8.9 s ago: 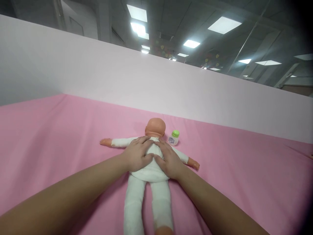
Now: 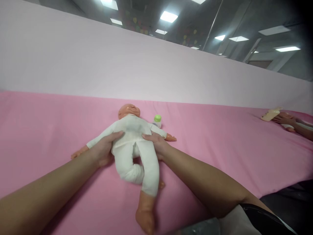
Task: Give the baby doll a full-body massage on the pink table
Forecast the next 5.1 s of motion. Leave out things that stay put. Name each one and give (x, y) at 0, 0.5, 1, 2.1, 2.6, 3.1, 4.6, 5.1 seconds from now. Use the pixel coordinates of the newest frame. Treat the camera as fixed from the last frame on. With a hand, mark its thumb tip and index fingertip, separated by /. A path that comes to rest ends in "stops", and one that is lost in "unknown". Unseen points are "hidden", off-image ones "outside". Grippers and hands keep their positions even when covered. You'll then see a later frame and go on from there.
baby doll with white cloth body: (132, 136) (132, 132) (130, 136) (129, 159) (128, 158) (132, 159) (135, 158) (135, 157)
left hand: (125, 132)/(132, 131) (124, 133)/(133, 146) (124, 148)/(117, 145) (130, 154)/(121, 163) (119, 113)/(119, 109) (128, 116)/(124, 112) (131, 117)/(128, 114) (126, 116)/(127, 113)
right hand: (143, 135)/(140, 129) (146, 129)/(143, 129) (141, 134)/(143, 133) (136, 163)/(138, 164) (135, 119)/(138, 114) (130, 115)/(134, 111) (132, 116)/(137, 113) (139, 117)/(138, 113)

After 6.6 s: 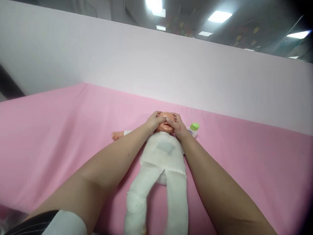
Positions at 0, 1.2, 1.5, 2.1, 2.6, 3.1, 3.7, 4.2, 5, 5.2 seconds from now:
left hand: (168, 118)/(164, 113) (168, 116)/(165, 112) (168, 115)/(166, 109) (162, 116)/(163, 110) (167, 116)/(166, 112) (164, 114)/(164, 110) (166, 117)/(164, 110) (166, 114)/(165, 111) (162, 114)/(163, 113) (166, 119)/(164, 114)
right hand: (168, 119)/(171, 113) (167, 118)/(170, 114) (169, 115)/(170, 114) (172, 119)/(171, 112) (168, 117)/(171, 114) (172, 116)/(170, 112) (168, 117)/(169, 111) (171, 115)/(170, 112) (177, 120)/(174, 123) (175, 119)/(173, 121)

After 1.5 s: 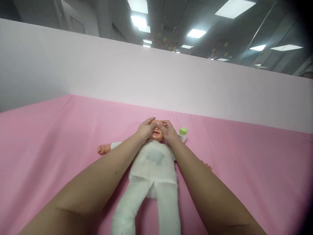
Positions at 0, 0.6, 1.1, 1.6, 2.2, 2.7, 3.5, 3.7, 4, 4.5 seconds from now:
left hand: (158, 123)/(156, 118) (152, 124)/(152, 118) (157, 124)/(155, 120) (154, 123)/(153, 118) (155, 126)/(154, 119) (155, 123)/(155, 119) (152, 123)/(153, 122) (156, 128)/(154, 123) (157, 131)/(150, 120) (154, 128)/(149, 120)
right hand: (158, 124)/(160, 122) (162, 127)/(161, 120) (157, 125)/(161, 122) (161, 124)/(160, 120) (158, 126)/(159, 119) (160, 123)/(160, 120) (166, 128)/(164, 131) (165, 127)/(163, 129) (157, 131)/(164, 125) (162, 128)/(163, 123)

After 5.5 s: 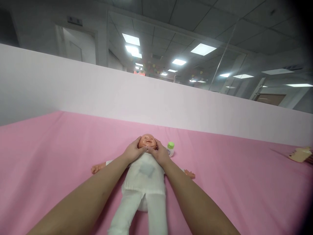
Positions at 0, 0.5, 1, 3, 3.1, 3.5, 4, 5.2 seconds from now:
right hand: (148, 147)/(153, 138) (151, 146)/(155, 137) (155, 144)/(155, 138) (151, 146)/(155, 138) (153, 144)/(155, 138) (157, 142)/(154, 138) (149, 148)/(154, 139) (149, 148)/(155, 140)

